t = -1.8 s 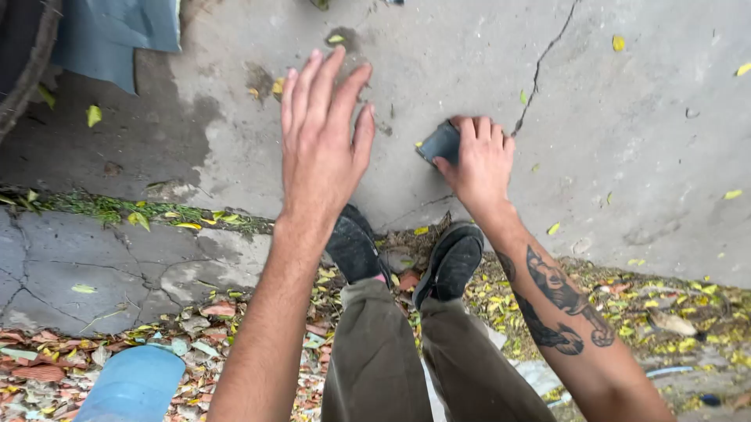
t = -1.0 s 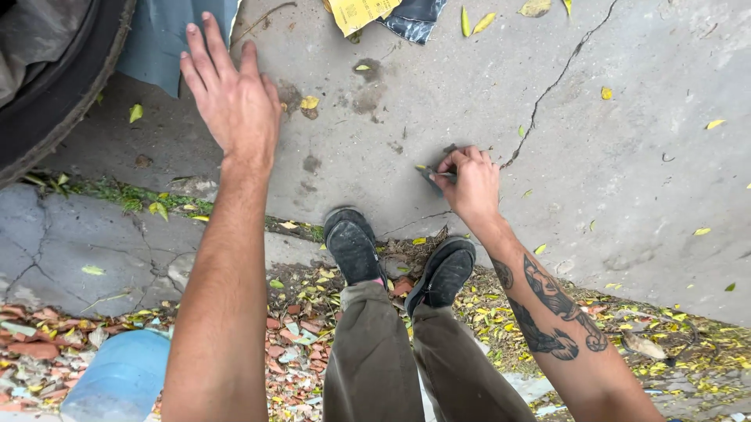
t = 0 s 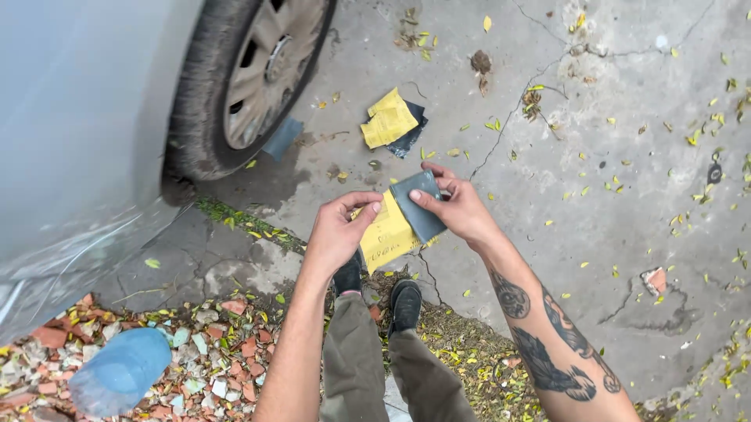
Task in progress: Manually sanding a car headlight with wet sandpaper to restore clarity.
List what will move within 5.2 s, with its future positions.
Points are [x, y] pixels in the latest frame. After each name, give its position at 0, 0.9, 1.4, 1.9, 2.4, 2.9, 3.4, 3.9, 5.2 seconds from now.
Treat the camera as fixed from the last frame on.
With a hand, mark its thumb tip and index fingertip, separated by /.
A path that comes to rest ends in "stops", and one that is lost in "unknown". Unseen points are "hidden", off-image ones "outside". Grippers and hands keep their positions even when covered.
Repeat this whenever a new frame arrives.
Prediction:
small dark grey sanding pad: [419, 205] [151, 409] outside outside outside outside hidden hidden hidden
yellow-backed grey sandpaper sheet: [383, 232] outside outside outside outside outside outside outside [132, 395]
left hand: [377, 211]/[380, 200] outside outside outside outside outside outside outside [136, 397]/[140, 396]
right hand: [411, 195]/[414, 193] [126, 409]/[146, 391] outside/[33, 419] outside outside outside outside outside [107, 374]/[103, 348]

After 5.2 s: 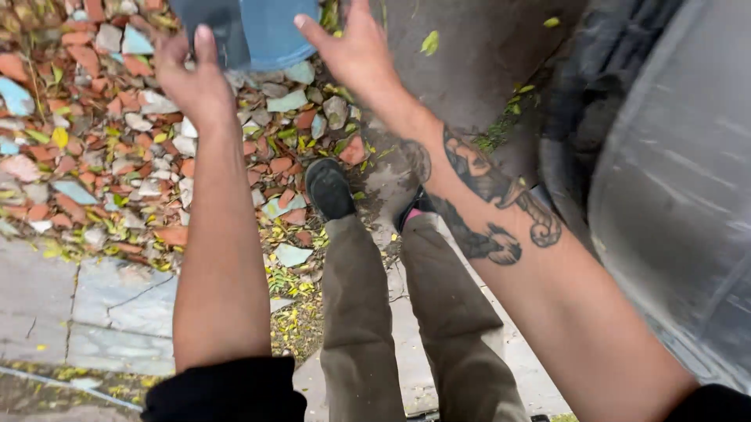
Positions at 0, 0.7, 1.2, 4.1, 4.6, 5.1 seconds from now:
yellow-backed grey sandpaper sheet: [214, 28] [357, 31] [430, 66] [433, 59] [420, 65] [440, 55]
blue plastic water tub: [268, 21] [387, 35] [462, 54] [442, 66] stops
left hand: [207, 34]/[201, 32] [337, 61]/[338, 46] [410, 87]/[411, 72] [416, 73]/[411, 71] [416, 73]/[414, 71] [446, 64]/[434, 58]
right hand: [301, 22]/outside [435, 94]/[442, 65] [473, 105]/[502, 83] unknown

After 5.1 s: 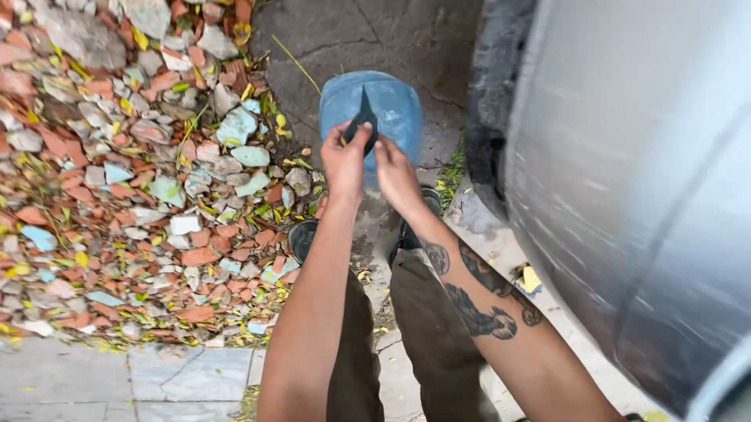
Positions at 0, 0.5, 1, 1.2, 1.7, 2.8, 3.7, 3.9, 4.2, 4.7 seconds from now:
yellow-backed grey sandpaper sheet: [363, 121] outside outside outside outside outside outside outside outside outside
left hand: [369, 128]/[359, 124] outside outside outside outside outside outside outside outside outside
right hand: [381, 143]/[377, 138] outside unknown

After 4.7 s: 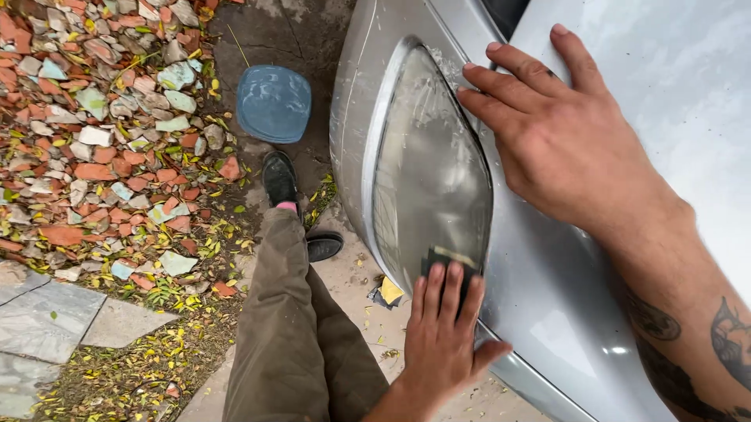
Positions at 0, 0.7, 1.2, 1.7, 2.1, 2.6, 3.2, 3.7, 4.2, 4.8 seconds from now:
yellow-backed grey sandpaper sheet: [452, 277] [455, 228] [454, 256] [456, 160] [447, 181] [452, 249] [455, 189] [457, 251] [440, 138] [424, 230]
left hand: [516, 336]/[480, 267] [524, 296]/[479, 222] [515, 307]/[482, 242] [526, 237]/[480, 168] [518, 252]/[478, 184] [512, 304]/[475, 236] [516, 261]/[477, 189] [511, 306]/[477, 237] [494, 209]/[459, 143] [474, 278]/[445, 215]
right hand: [505, 127]/[475, 92] [499, 134]/[469, 100] [505, 126]/[467, 96] [520, 121]/[475, 96] [521, 120]/[469, 90] [498, 121]/[469, 97] [508, 124]/[472, 101] [506, 122]/[470, 104] [490, 129]/[469, 104] [494, 118]/[467, 103]

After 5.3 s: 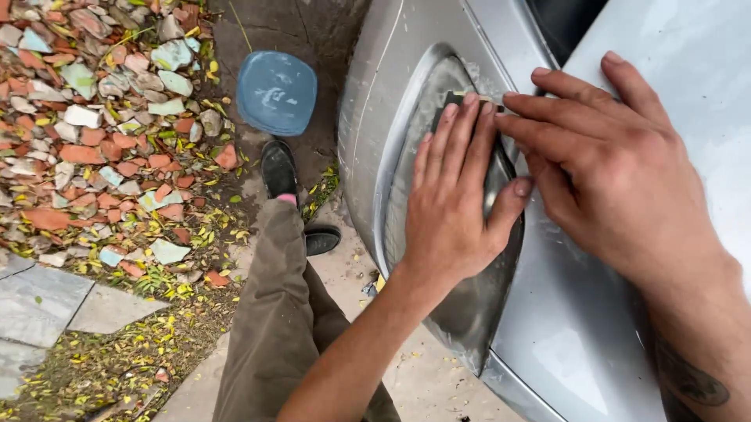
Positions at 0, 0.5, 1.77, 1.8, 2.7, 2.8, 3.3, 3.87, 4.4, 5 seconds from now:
yellow-backed grey sandpaper sheet: [466, 127] [439, 252] [466, 216] [478, 194] [466, 283] [473, 281] [477, 197] [477, 261] [472, 210] [469, 187]
left hand: [517, 206]/[481, 132] [478, 285]/[460, 229] [521, 293]/[495, 218] [526, 284]/[496, 207] [510, 328]/[495, 270] [514, 331]/[498, 271] [552, 300]/[510, 213] [535, 348]/[500, 264] [538, 307]/[501, 220] [519, 284]/[493, 203]
right hand: [538, 142]/[507, 121] [532, 147]/[505, 125] [529, 138]/[504, 118] [529, 140]/[504, 119] [550, 141]/[507, 119] [549, 142]/[507, 121] [539, 138]/[500, 120] [531, 138]/[496, 117] [527, 130]/[494, 105] [524, 136]/[491, 109]

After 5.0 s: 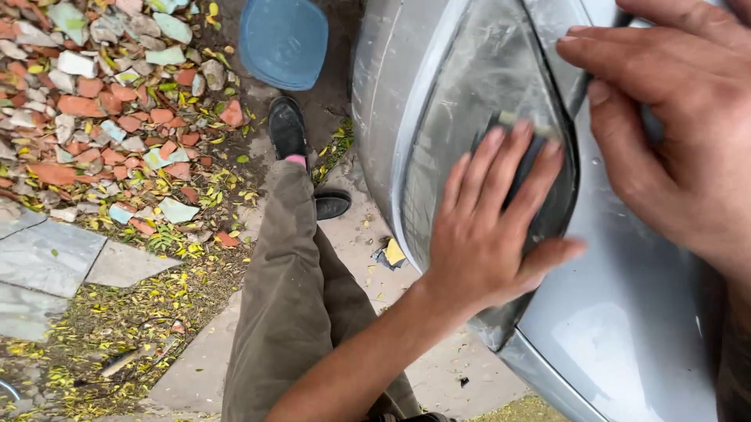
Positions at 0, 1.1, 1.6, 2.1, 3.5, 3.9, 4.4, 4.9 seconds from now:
yellow-backed grey sandpaper sheet: [516, 155] [407, 231] [271, 90] [274, 41] [474, 173] [454, 168] [435, 190] [463, 139]
left hand: [571, 270]/[544, 174] [393, 264]/[406, 206] [255, 81]/[263, 51] [284, 42]/[271, 25] [488, 230]/[494, 170] [476, 208]/[472, 140] [464, 242]/[454, 180] [481, 189]/[482, 124]
right hand: [606, 87]/[565, 51] [641, 86]/[588, 72] unknown

